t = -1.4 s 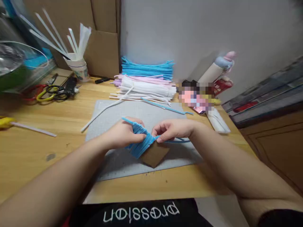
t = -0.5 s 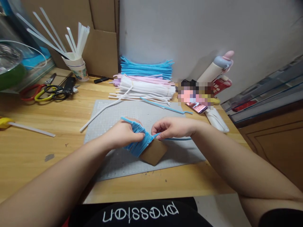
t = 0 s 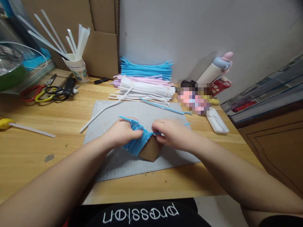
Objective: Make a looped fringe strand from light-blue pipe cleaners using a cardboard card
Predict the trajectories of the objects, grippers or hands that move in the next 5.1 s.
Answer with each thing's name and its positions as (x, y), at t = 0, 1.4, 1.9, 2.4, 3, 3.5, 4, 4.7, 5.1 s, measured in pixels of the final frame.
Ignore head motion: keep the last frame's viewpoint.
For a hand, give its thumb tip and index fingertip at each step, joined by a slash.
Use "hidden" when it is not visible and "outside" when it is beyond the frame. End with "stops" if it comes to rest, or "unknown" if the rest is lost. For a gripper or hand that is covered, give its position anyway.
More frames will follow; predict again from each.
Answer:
light-blue looped pipe cleaner fringe: (138, 140) (142, 148) (143, 149) (143, 151) (142, 145) (142, 147) (140, 141) (135, 127) (135, 128)
small brown cardboard card: (150, 149) (153, 163) (154, 167) (154, 170) (159, 163) (160, 165) (157, 156) (153, 127) (156, 128)
left hand: (142, 132)/(136, 135) (145, 143)/(144, 142) (144, 146)/(144, 145) (145, 149)/(145, 148) (146, 139)/(142, 137) (147, 139)/(143, 137) (145, 133)/(141, 132) (142, 118)/(139, 119) (137, 112)/(140, 115)
right hand: (159, 135)/(155, 135) (161, 150)/(163, 155) (165, 158)/(162, 154) (162, 163)/(163, 161) (159, 149)/(154, 148) (159, 147)/(156, 151) (156, 138)/(157, 141) (154, 124)/(152, 123) (157, 124)/(155, 123)

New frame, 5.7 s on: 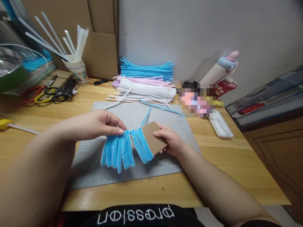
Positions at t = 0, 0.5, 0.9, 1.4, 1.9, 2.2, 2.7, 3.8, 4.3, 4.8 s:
light-blue looped pipe cleaner fringe: (125, 149) (123, 154) (124, 154) (126, 156) (130, 140) (132, 139) (132, 139) (131, 139) (132, 146) (139, 145)
small brown cardboard card: (153, 138) (146, 141) (147, 143) (147, 143) (141, 120) (141, 119) (141, 118) (140, 119) (162, 120) (164, 130)
left hand: (123, 138)/(126, 135) (139, 138)/(137, 142) (139, 137)/(136, 141) (139, 138)/(134, 143) (133, 123)/(130, 128) (134, 124)/(133, 128) (134, 123)/(133, 127) (135, 123)/(132, 129) (138, 129)/(134, 134) (145, 131)/(142, 135)
right hand: (153, 134)/(148, 131) (144, 136)/(141, 135) (145, 134)/(143, 136) (146, 134)/(144, 135) (145, 139)/(152, 127) (145, 137)/(150, 127) (144, 135)/(150, 128) (150, 136)/(152, 132) (168, 118)/(169, 121) (144, 135)/(139, 135)

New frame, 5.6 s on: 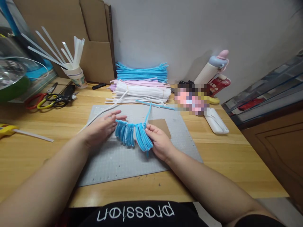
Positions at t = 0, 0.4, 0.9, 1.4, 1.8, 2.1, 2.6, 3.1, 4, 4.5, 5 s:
light-blue looped pipe cleaner fringe: (134, 136) (135, 137) (135, 142) (137, 144) (137, 144) (138, 145) (137, 144) (137, 145) (137, 147) (136, 146) (135, 140)
left hand: (118, 113)/(122, 111) (137, 130)/(138, 127) (138, 130)/(137, 128) (139, 133)/(137, 130) (140, 134)/(137, 134) (141, 136)/(137, 135) (139, 134)/(136, 134) (139, 134)/(135, 136) (139, 134)/(135, 135) (140, 133)/(135, 133) (138, 132)/(135, 130)
right hand: (144, 128)/(142, 130) (144, 128)/(143, 130) (139, 135)/(137, 131) (140, 132)/(140, 133) (139, 134)/(142, 134) (139, 135)/(143, 134) (139, 133)/(139, 133) (138, 135)/(140, 134) (137, 136)/(139, 135) (138, 134)/(139, 134) (138, 136)/(139, 132)

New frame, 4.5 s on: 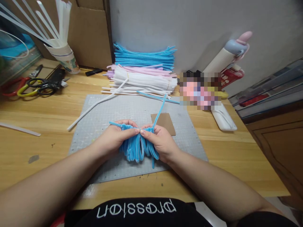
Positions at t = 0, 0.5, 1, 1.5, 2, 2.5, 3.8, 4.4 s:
light-blue looped pipe cleaner fringe: (138, 144) (137, 138) (137, 141) (138, 142) (139, 140) (137, 141) (138, 141) (139, 143)
right hand: (140, 131)/(141, 130) (140, 133)/(141, 128) (141, 131)/(142, 129) (141, 132)/(142, 130) (146, 126)/(143, 127) (142, 130)/(143, 127) (139, 137)/(140, 131) (140, 137)/(143, 135)

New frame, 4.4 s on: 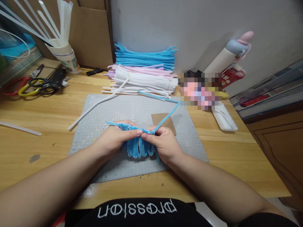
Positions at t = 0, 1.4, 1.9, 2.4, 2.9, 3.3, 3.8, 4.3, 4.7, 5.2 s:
light-blue looped pipe cleaner fringe: (140, 143) (132, 129) (129, 124) (129, 125) (129, 126) (129, 126) (127, 124) (126, 123) (136, 136) (137, 138)
left hand: (143, 131)/(139, 131) (129, 114)/(129, 116) (123, 110)/(125, 110) (123, 113)/(125, 112) (123, 112)/(124, 112) (124, 112)/(126, 113) (122, 110)/(124, 111) (122, 110)/(121, 111) (137, 123)/(134, 123) (138, 125)/(135, 125)
right hand: (141, 137)/(144, 135) (134, 144)/(137, 130) (133, 137)/(134, 129) (129, 136)/(134, 136) (128, 139)/(134, 138) (129, 138)/(133, 141) (131, 136)/(134, 137) (131, 145)/(131, 134) (147, 123)/(144, 124) (147, 125)/(143, 134)

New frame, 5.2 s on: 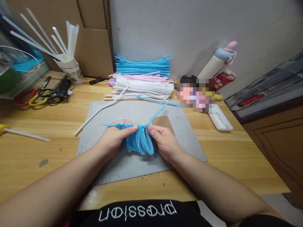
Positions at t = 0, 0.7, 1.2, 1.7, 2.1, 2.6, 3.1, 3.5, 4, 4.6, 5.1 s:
light-blue looped pipe cleaner fringe: (138, 140) (137, 141) (140, 138) (139, 144) (134, 150) (133, 150) (134, 149) (133, 154) (131, 155) (133, 155) (128, 159)
left hand: (139, 127)/(136, 128) (139, 128)/(136, 130) (106, 104)/(100, 98) (147, 130)/(138, 132) (142, 134)/(139, 137) (141, 134)/(140, 135) (142, 134)/(139, 130) (142, 136)/(139, 134) (141, 136)/(140, 139) (143, 136)/(140, 137) (141, 138)/(139, 142)
right hand: (147, 127)/(144, 136) (145, 129)/(148, 131) (149, 125)/(152, 129) (149, 127)/(149, 127) (141, 137)/(142, 136) (142, 137)/(142, 140) (144, 132)/(144, 134) (140, 137)/(141, 136) (142, 140)/(140, 138) (140, 139)/(142, 136) (141, 141)/(138, 138)

